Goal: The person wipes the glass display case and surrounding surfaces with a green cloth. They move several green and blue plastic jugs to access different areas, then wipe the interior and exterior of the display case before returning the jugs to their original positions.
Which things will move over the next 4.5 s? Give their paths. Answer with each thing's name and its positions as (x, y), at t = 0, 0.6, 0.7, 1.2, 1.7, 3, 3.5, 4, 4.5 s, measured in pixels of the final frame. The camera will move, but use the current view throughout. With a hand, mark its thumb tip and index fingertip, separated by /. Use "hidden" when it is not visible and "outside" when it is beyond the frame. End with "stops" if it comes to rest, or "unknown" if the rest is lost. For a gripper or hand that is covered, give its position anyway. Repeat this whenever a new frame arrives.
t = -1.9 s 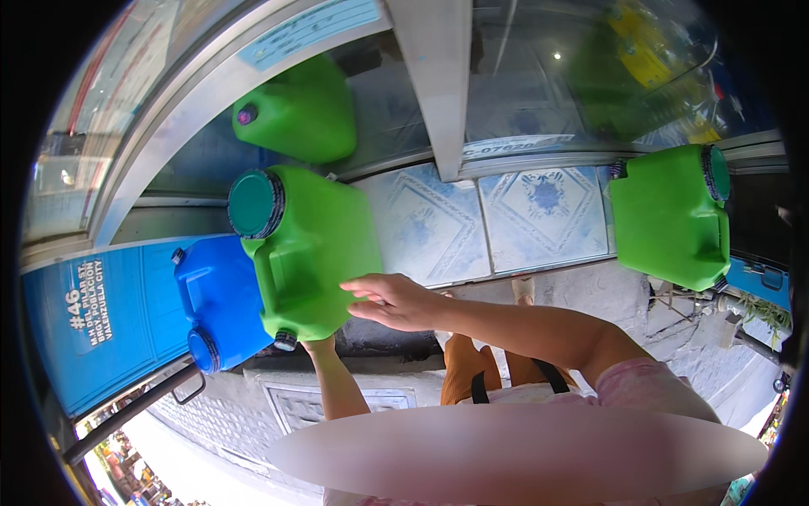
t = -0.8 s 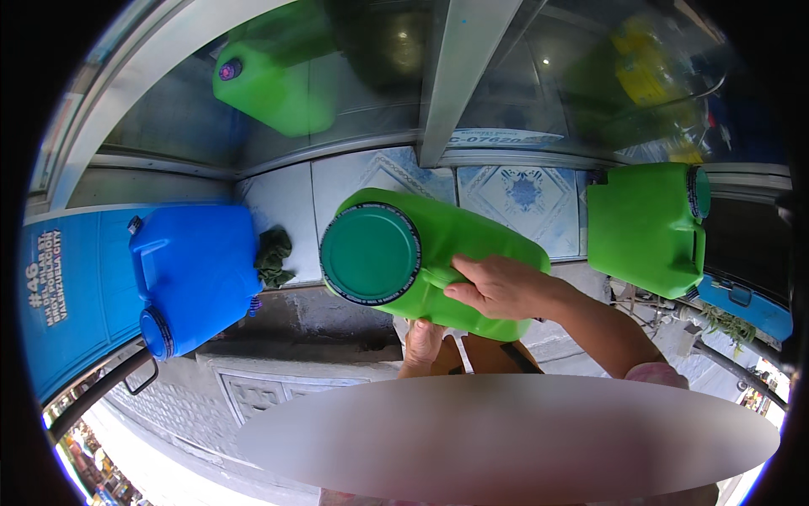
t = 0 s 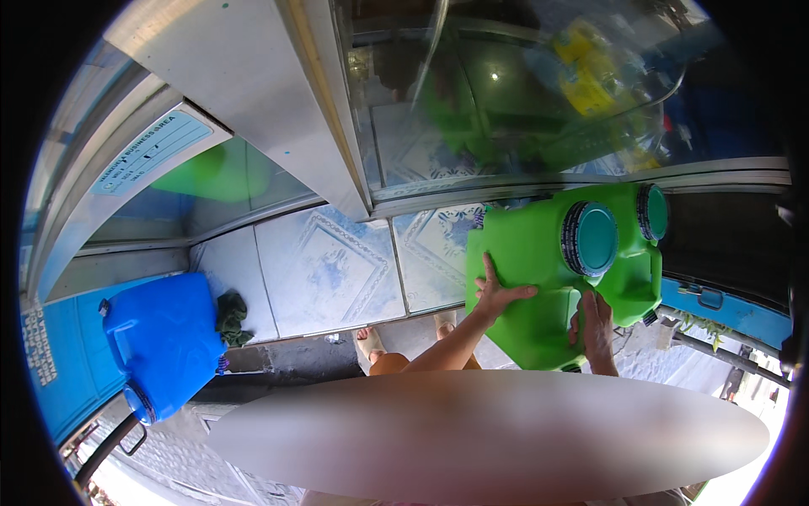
green plastic jug with teal lid: (537, 278) (546, 266) (547, 264) (545, 263) (545, 262) (539, 259) stops
dark green cloth: (233, 319) (233, 319) (233, 319) (233, 319) (233, 319) (211, 403) (231, 350) (265, 349) (249, 324)
left hand: (534, 291)/(481, 257) (548, 272)/(491, 244) (523, 267)/(490, 244) (281, 377)/(283, 380) (282, 355)/(274, 348) (191, 390)/(197, 381) (174, 373)/(179, 362) (226, 371)/(232, 362) (198, 302)/(195, 288)
right hand: (588, 290)/(579, 304) (603, 261)/(596, 280) (604, 260)/(598, 276) (614, 247)/(609, 270) (634, 260)/(627, 254) (267, 316)/(257, 307) (278, 325)/(261, 320) (274, 309)/(272, 294) (251, 334)/(245, 312)

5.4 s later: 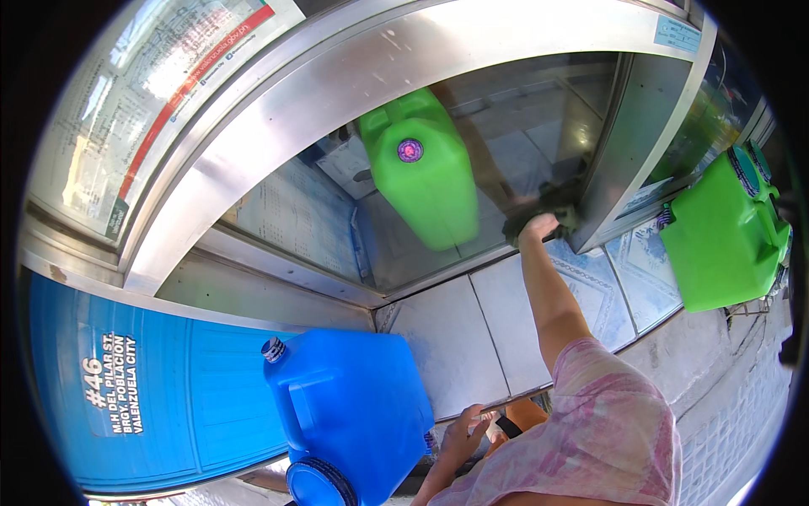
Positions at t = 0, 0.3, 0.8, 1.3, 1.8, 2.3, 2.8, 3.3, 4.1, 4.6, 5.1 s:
dark green cloth: (537, 220) (578, 105) (489, 244) (439, 219) (310, 188) (368, 248) (360, 266) (340, 231) (605, 121) (573, 146) (520, 231)
left hand: (488, 423)/(479, 406) (492, 411)/(485, 396) (479, 403)/(472, 390) (492, 399)/(483, 384) (487, 401)/(477, 388) (473, 423)/(462, 411) (477, 418)/(466, 406) (477, 422)/(465, 409) (502, 412)/(493, 397) (494, 423)/(486, 410) (489, 420)/(480, 408)
right hand: (557, 203)/(561, 197) (549, 110)/(576, 105) (509, 230)/(508, 228) (448, 241)/(430, 229) (317, 225)/(289, 218) (380, 279)/(364, 278) (369, 284)/(351, 279) (355, 245)/(328, 248) (574, 116)/(577, 105) (570, 126)/(564, 126) (539, 215)/(532, 219)

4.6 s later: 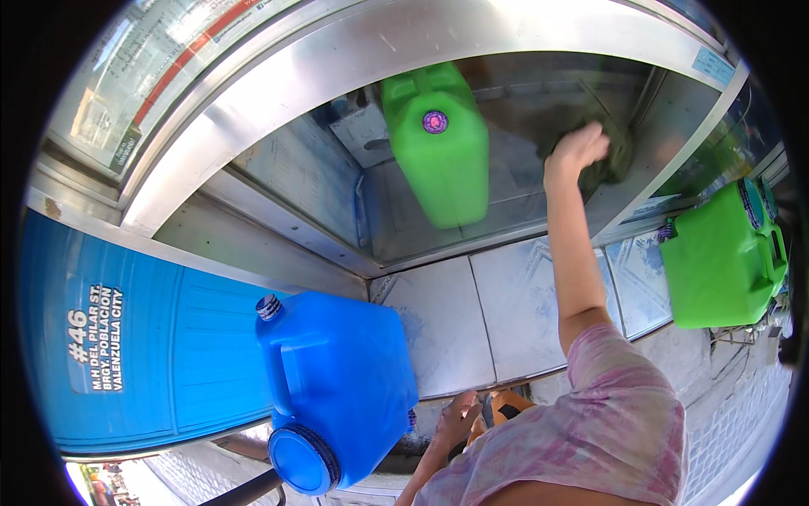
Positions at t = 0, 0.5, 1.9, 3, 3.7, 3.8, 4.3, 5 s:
dark green cloth: (592, 145) (526, 220) (479, 238) (301, 162) (342, 235) (257, 184) outside (154, 27)
left hand: (479, 407)/(471, 393) (474, 404)/(465, 390) (482, 393)/(472, 379) (470, 403)/(459, 391) (462, 412)/(451, 399) (464, 408)/(452, 395) (472, 409)/(464, 390) (473, 412)/(466, 392)
right hand: (592, 126)/(586, 126) (546, 207)/(539, 211) (490, 243)/(469, 241) (331, 167)/(298, 162) (346, 258)/(322, 256) (268, 223)/(231, 217) (611, 1)/(632, 2) (145, 82)/(136, 46)

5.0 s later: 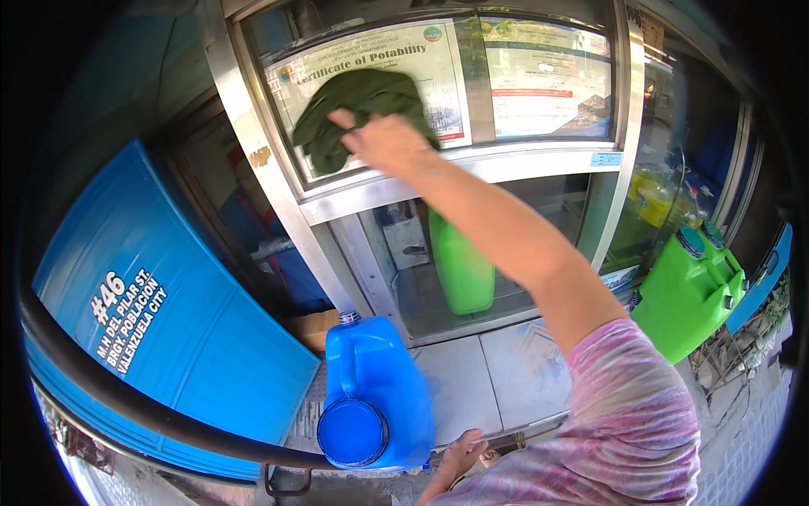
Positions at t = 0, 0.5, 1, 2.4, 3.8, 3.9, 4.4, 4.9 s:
dark green cloth: (360, 114) (401, 23) (599, 25) (386, 304) (517, 347) (461, 358) (626, 350) (543, 387)
left hand: (485, 445)/(478, 432) (482, 440)/(473, 428) (485, 432)/(478, 421) (464, 457)/(455, 449) (424, 348)/(411, 339) (413, 331)/(397, 323) (378, 277)/(351, 283) (371, 277)/(354, 281)
right hand: (349, 141)/(341, 115) (338, 50)/(350, 28) (572, 22)/(575, 3) (397, 311)/(384, 313) (500, 365)/(497, 349) (461, 381)/(448, 371) (617, 363)/(622, 348) (535, 402)/(534, 384)

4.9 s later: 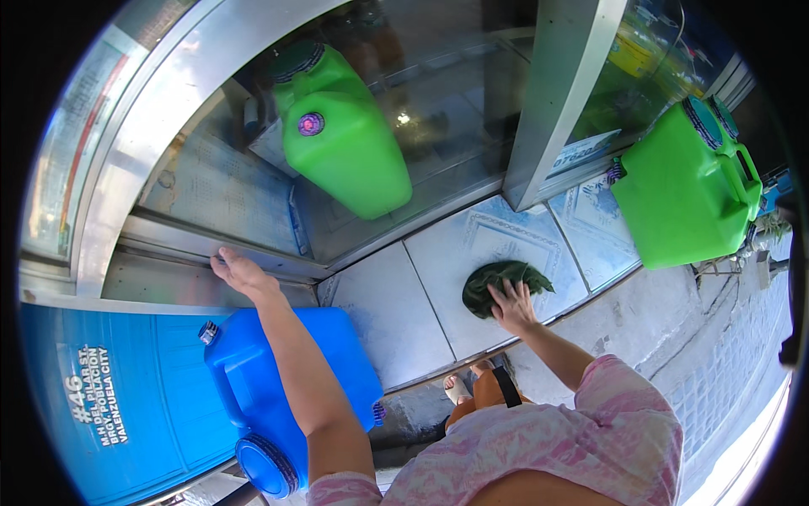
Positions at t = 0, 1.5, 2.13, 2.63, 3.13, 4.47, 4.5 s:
green plastic jug with teal lid and purple cap: (341, 137) (341, 137) (341, 137) (355, 133) (360, 167) (549, 272) (553, 268)
dark green cloth: (503, 286) (440, 212) (323, 280) stops
sliding glass door with metal frame: (354, 139) (508, 90) stops
left hand: (223, 251)/(216, 256) (433, 312)/(428, 298) (406, 366)/(397, 354) (422, 385)/(415, 373) (435, 366)/(427, 354) (497, 378)/(496, 277) (501, 374)/(501, 274)
right hand: (494, 309)/(490, 288) (429, 233)/(438, 215) (286, 214)/(286, 208) (296, 92)/(321, 79) (308, 148)/(339, 134) (531, 401)/(564, 330) (537, 397)/(572, 323)

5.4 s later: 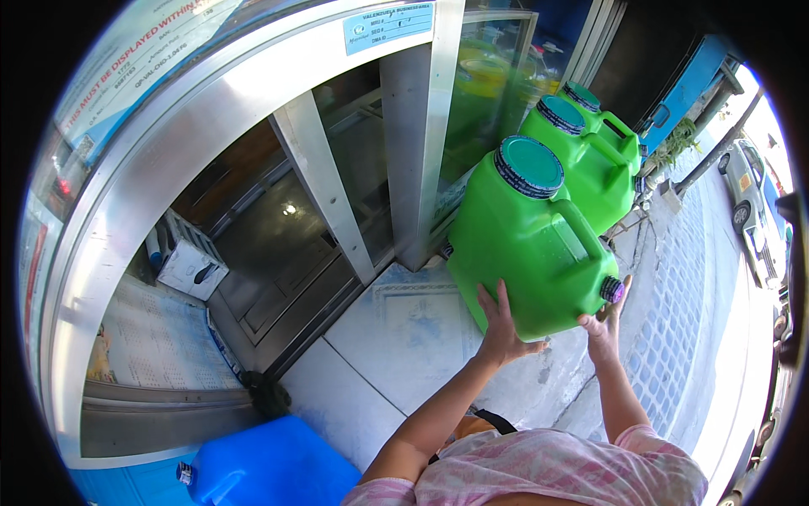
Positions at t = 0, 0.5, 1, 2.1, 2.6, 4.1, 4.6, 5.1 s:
green plastic jug with teal lid and purple cap: (528, 247) (535, 240) (538, 222) (523, 228) stops
dark green cloth: (267, 395) (267, 395) (267, 395) (267, 395) (267, 395) (383, 451) (244, 334) (322, 252)
left hand: (544, 344)/(499, 283) (506, 265)/(465, 274) (513, 248)/(470, 256) (398, 416)/(389, 409) (394, 481)/(390, 477) outside outside outside
right hand: (581, 319)/(622, 278) (562, 311)/(620, 273) (571, 284)/(622, 239) (507, 299)/(532, 286) (283, 315)/(275, 314) (390, 452)/(384, 449) (257, 368)/(245, 343) (333, 262)/(334, 244)

